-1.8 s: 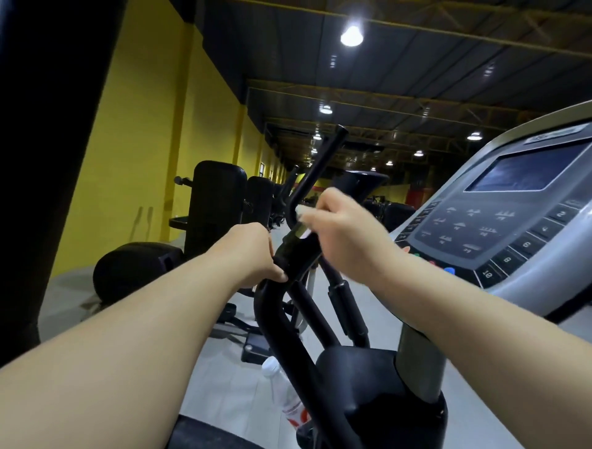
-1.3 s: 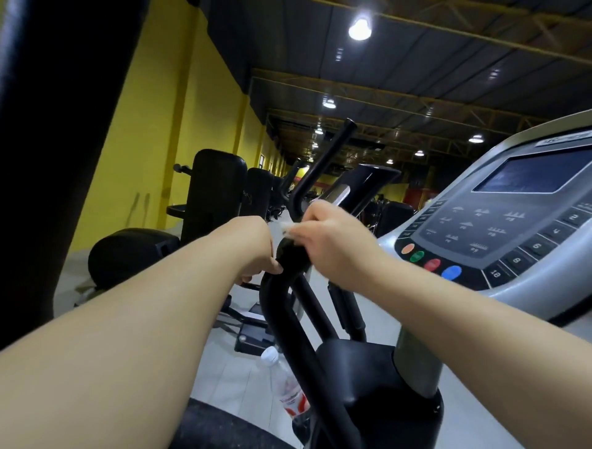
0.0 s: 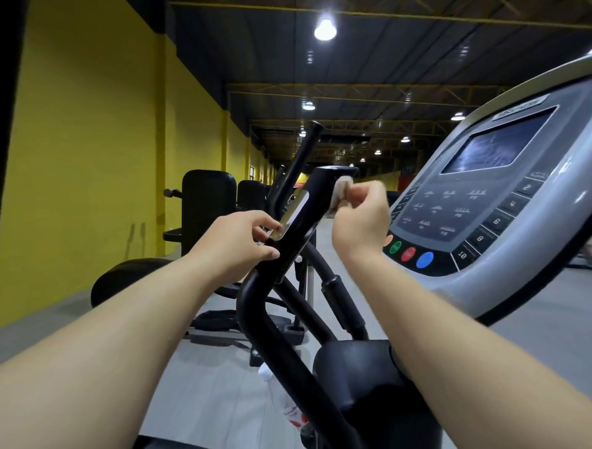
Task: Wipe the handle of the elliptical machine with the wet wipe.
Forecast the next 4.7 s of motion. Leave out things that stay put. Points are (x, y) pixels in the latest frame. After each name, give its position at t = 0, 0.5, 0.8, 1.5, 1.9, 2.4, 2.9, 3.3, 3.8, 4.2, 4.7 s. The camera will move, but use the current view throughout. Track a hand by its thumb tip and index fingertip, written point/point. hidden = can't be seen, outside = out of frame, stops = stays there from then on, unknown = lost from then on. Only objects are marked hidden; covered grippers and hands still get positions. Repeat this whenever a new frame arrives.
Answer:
crumpled white wet wipe: (339, 193) (299, 264) (351, 172) (330, 161) (335, 159) (335, 159) (288, 206) (279, 216) (327, 159) (302, 170) (273, 230)
left hand: (280, 250)/(285, 224) (280, 250)/(283, 225) (285, 244)/(285, 226) (295, 186)/(295, 177) (325, 159)/(326, 159) (307, 170)/(336, 163) (290, 197)/(287, 232) (283, 209)/(281, 236) (324, 144)/(329, 172) (314, 161)/(325, 212) (271, 230)/(272, 242)
right hand: (351, 201)/(346, 188) (306, 276)/(305, 269) (359, 175)/(353, 166) (335, 157)/(336, 146) (341, 163)/(353, 139) (363, 161)/(351, 160) (371, 166)/(359, 166) (355, 172)/(351, 173) (358, 175)/(341, 163) (365, 169)/(347, 162) (361, 175)/(352, 171)

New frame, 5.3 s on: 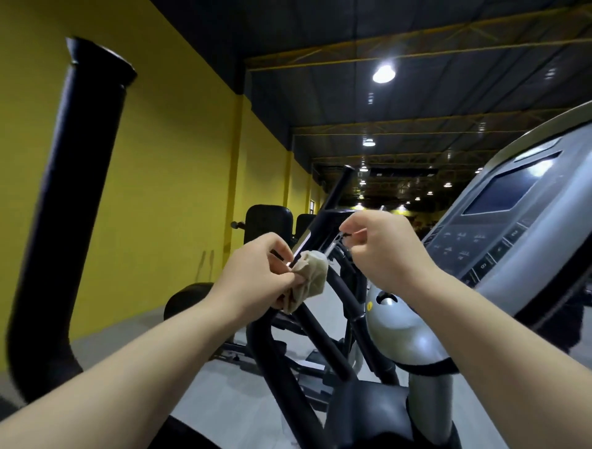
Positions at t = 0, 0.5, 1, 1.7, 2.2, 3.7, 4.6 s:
crumpled white wet wipe: (307, 277) (419, 400) outside outside (514, 306) (313, 254) (310, 237)
left hand: (299, 274)/(296, 264) (394, 408)/(428, 396) outside outside (487, 312)/(479, 313) (328, 255)/(326, 256) (315, 255)/(311, 253)
right hand: (354, 235)/(340, 224) (443, 392)/(414, 392) outside outside (514, 295)/(512, 302) (313, 250)/(311, 251) (309, 241)/(310, 236)

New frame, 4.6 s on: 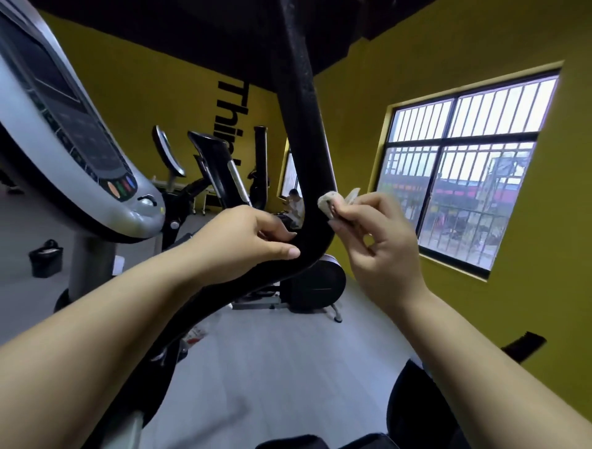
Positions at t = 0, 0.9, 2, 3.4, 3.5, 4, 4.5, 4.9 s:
crumpled white wet wipe: (333, 204) (312, 120) outside (284, 146) (290, 186) (292, 237) (266, 266) (286, 187)
left hand: (302, 250)/(301, 237) (315, 211)/(310, 221) (293, 58)/(272, 34) (267, 254)/(260, 256) (264, 261)/(256, 257) (241, 282)/(241, 261) (221, 285)/(227, 266) (242, 262)/(226, 280)
right hand: (335, 218)/(333, 201) (325, 130)/(319, 103) outside (303, 142)/(300, 146) (312, 192)/(316, 195) (321, 251)/(319, 249) (287, 269)/(289, 260) (309, 182)/(317, 191)

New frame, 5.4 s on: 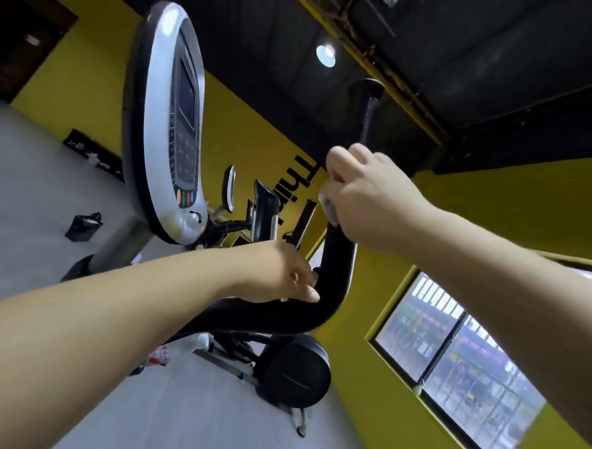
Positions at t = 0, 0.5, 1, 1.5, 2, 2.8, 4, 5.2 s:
crumpled white wet wipe: (328, 207) (337, 159) (377, 126) (378, 119) (347, 179) (338, 257) (378, 98) (364, 175)
left hand: (325, 293)/(312, 298) (329, 283)/(293, 297) (354, 174)/(350, 170) (382, 152)/(350, 146) (368, 161)/(354, 139) (366, 204)/(362, 191) (376, 127)/(362, 130) (374, 190)/(371, 148)
right hand: (336, 199)/(337, 201) (348, 151)/(343, 148) (380, 128)/(370, 111) (381, 97)/(351, 133) (340, 170)/(332, 179) (344, 239)/(333, 260) (378, 117)/(382, 94) (374, 175)/(366, 171)

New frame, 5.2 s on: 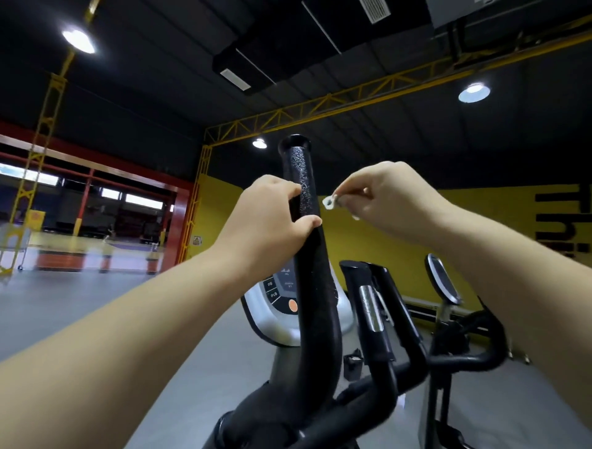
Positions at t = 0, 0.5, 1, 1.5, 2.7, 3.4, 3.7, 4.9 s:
crumpled white wet wipe: (331, 202) (420, 327) outside (438, 376) (369, 340) (388, 340) (371, 272) (349, 286)
left hand: (321, 212)/(303, 181) (395, 330)/(377, 323) outside (405, 410)/(378, 388) (382, 365)/(383, 365) (390, 341)/(368, 319) (385, 345)/(373, 330) (375, 364)/(367, 366)
right hand: (341, 195)/(334, 197) (435, 323)/(419, 322) (480, 436)/(483, 445) (443, 386)/(433, 365) (381, 342)/(368, 337) (396, 353)/(387, 341) (375, 280)/(369, 268) (355, 293)/(348, 300)

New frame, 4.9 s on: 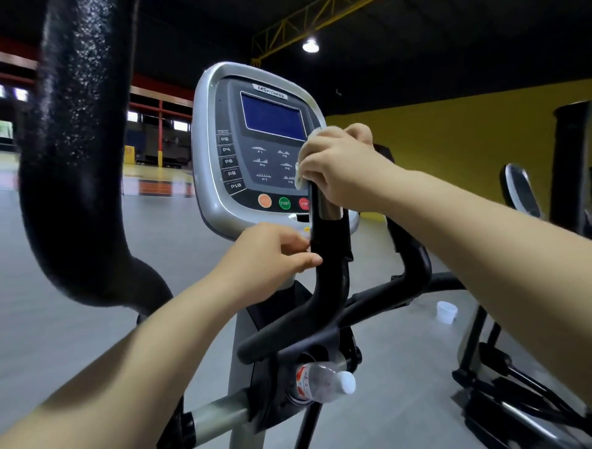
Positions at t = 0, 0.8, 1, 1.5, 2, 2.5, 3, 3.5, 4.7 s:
crumpled white wet wipe: (305, 162) (343, 222) (354, 222) (347, 160) (306, 173) (303, 145) (314, 209) (316, 174) (343, 146)
left hand: (320, 260)/(313, 262) (312, 222)/(312, 226) (331, 198)/(319, 190) (326, 172)/(321, 169) (329, 173)/(303, 154) (319, 165)/(321, 157) (316, 208)/(322, 209) (314, 176)/(320, 168) (343, 136)/(338, 133)
right hand: (313, 172)/(304, 182) (354, 233)/(344, 220) (352, 230)/(347, 245) (340, 156)/(320, 168) (318, 147)/(301, 172) (319, 146)/(322, 162) (326, 145)/(326, 171) (336, 174)/(327, 158) (352, 215)/(344, 211)

